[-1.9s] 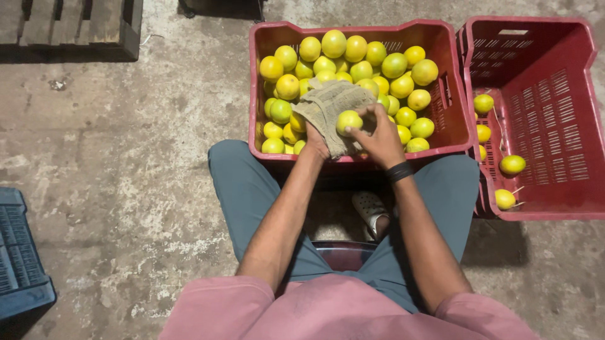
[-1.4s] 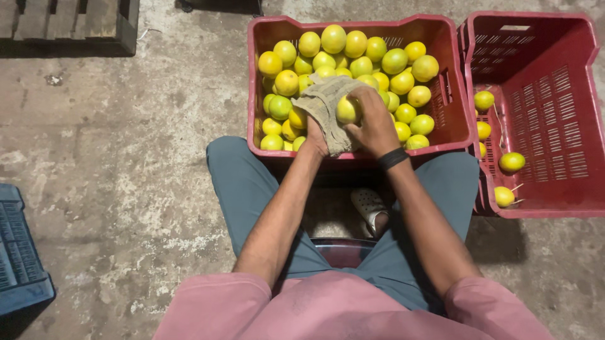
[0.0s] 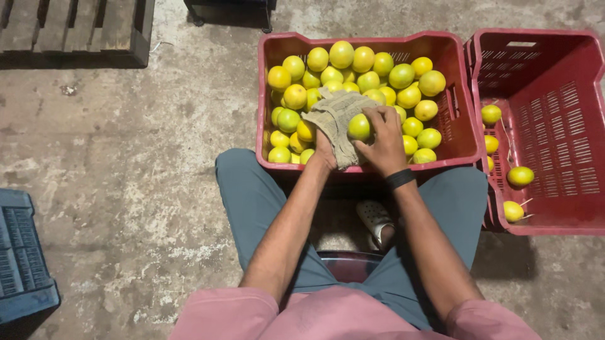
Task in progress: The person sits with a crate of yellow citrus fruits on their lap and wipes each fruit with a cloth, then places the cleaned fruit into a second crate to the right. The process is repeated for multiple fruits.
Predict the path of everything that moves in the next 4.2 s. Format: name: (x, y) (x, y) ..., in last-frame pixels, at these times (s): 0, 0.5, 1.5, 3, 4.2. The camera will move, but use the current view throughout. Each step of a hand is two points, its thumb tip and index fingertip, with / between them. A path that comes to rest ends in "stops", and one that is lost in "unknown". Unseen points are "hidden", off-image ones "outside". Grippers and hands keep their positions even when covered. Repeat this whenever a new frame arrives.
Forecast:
beige wiping cloth: (337, 115) (340, 112) (338, 112) (351, 122) (341, 114)
yellow-green citrus fruit: (359, 127) (350, 142) (351, 134) (516, 147) (516, 147)
yellow citrus fruit: (373, 97) (373, 97) (373, 97) (373, 97) (354, 133)
right hand: (356, 143)/(365, 109) (354, 155)/(356, 122) (352, 145)/(356, 114) (431, 119)/(440, 105) (352, 150)/(358, 119)

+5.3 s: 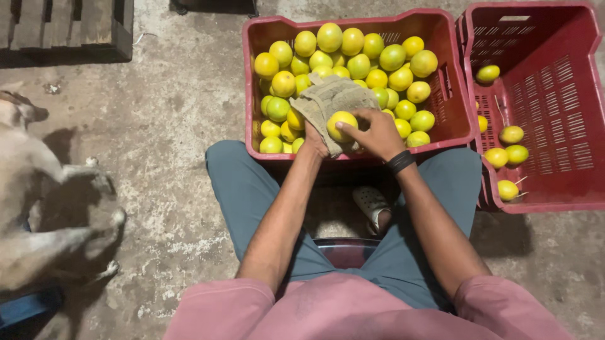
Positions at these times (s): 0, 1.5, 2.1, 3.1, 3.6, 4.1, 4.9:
left hand: (314, 97)/(342, 89) (322, 100)/(350, 98) (318, 99)/(350, 95) (319, 98)/(349, 95) (316, 97)/(346, 92) (321, 95)/(354, 94) (319, 93)/(351, 92)
right hand: (339, 127)/(351, 112) (348, 119)/(360, 116) (356, 139)/(355, 110) (343, 134)/(353, 109) (345, 142)/(347, 115) (357, 116)/(361, 121) (357, 116)/(366, 116)

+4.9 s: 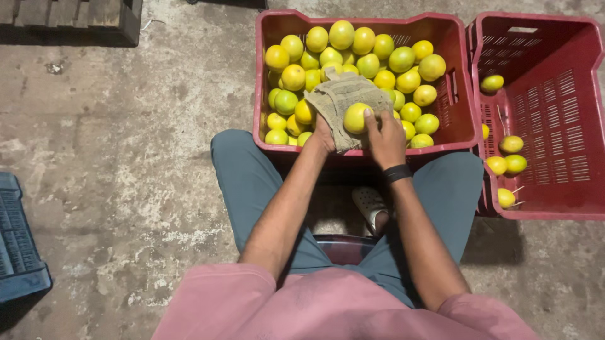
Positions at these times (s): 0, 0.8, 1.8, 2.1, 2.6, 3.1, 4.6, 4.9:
yellow citrus fruit: (357, 118) (355, 117) (352, 113) (361, 113) (355, 112) (354, 109) (459, 112) (488, 119)
left hand: (328, 91)/(360, 91) (325, 92)/(359, 92) (322, 89)/(351, 86) (321, 90)/(351, 83) (324, 93)/(352, 87) stops
right hand: (365, 115)/(373, 116) (365, 115)/(374, 108) (349, 123)/(368, 108) (375, 101)/(381, 106) (350, 125)/(368, 97) (363, 109)/(364, 95) (460, 111)/(466, 121) (492, 110)/(503, 99)

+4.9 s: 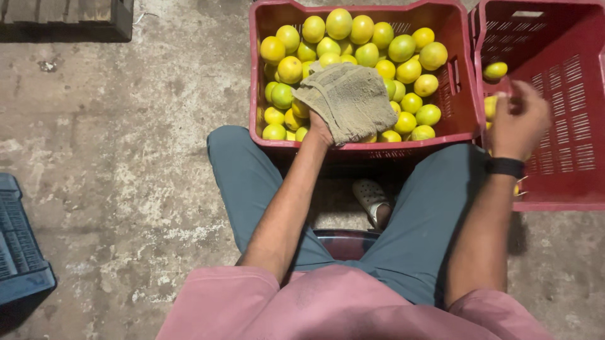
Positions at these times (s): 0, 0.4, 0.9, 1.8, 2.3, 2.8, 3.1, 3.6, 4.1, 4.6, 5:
beige wiping cloth: (347, 100) (346, 100) (345, 102) (335, 89) (336, 89) (336, 89) (341, 92) (336, 88) (338, 92) (333, 94) (338, 92)
green-yellow citrus fruit: (389, 89) (388, 88) (410, 78) (345, 103) (347, 111) (347, 107) (349, 116) (352, 107) (353, 117) (354, 100) (351, 114)
right hand: (497, 99)/(509, 87) (381, 99)/(382, 77) (408, 87)/(414, 65) (343, 122)/(350, 92) (348, 112)/(354, 100) (348, 114)/(357, 100) (357, 118)/(359, 109) (348, 126)/(351, 92) (347, 131)/(359, 99) (350, 117)/(355, 86) (347, 128)/(347, 104)

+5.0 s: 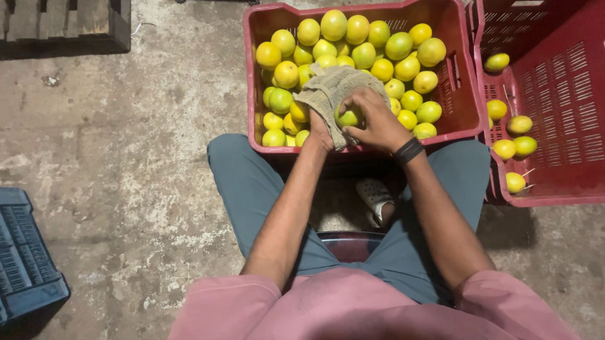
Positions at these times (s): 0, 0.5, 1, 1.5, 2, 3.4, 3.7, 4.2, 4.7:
beige wiping cloth: (336, 92) (334, 97) (340, 95) (332, 96) (340, 95) (350, 106) (351, 101) (351, 106) (343, 102)
green-yellow citrus fruit: (348, 116) (358, 95) (352, 125) (359, 101) (350, 125) hidden hidden hidden hidden
large yellow citrus fruit: (431, 52) (431, 52) (431, 52) (431, 52) (431, 52) (431, 52) (427, 49) (423, 66) (375, 117)
left hand: (319, 85)/(347, 79) (323, 86)/(352, 79) (317, 89)/(348, 82) (329, 88)/(352, 83) (323, 87)/(355, 85) (326, 89)/(355, 89) (333, 92)/(357, 93) (325, 90)/(353, 90) (321, 88)/(354, 83)
right hand: (345, 130)/(344, 106) (361, 112)/(359, 83) (350, 140)/(350, 109) (346, 112)/(361, 85) (348, 138)/(357, 108) (487, 81)/(497, 64) (430, 62)/(430, 31) (417, 78)/(431, 52) (394, 122)/(375, 101)

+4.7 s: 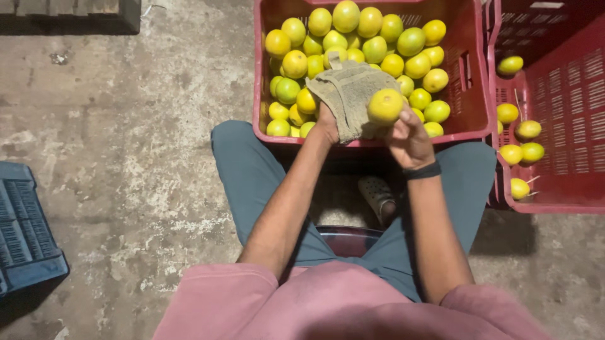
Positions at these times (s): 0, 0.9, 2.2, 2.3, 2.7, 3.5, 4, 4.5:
large yellow citrus fruit: (386, 106) (355, 113) (361, 105) (361, 98) (355, 118) (353, 101) (360, 102) (354, 117)
left hand: (331, 79)/(364, 76) (336, 79)/(368, 80) (348, 79)/(375, 88) (347, 81)/(372, 85) (335, 79)/(366, 78) (339, 78)/(369, 81) (342, 78)/(371, 77) (338, 77)/(369, 74)
right hand: (403, 115)/(385, 93) (365, 116)/(371, 107) (358, 122)/(381, 93) (361, 111)/(380, 86) (350, 130)/(361, 99) (359, 109)/(374, 88) (365, 106)/(379, 90) (359, 115)/(363, 108)

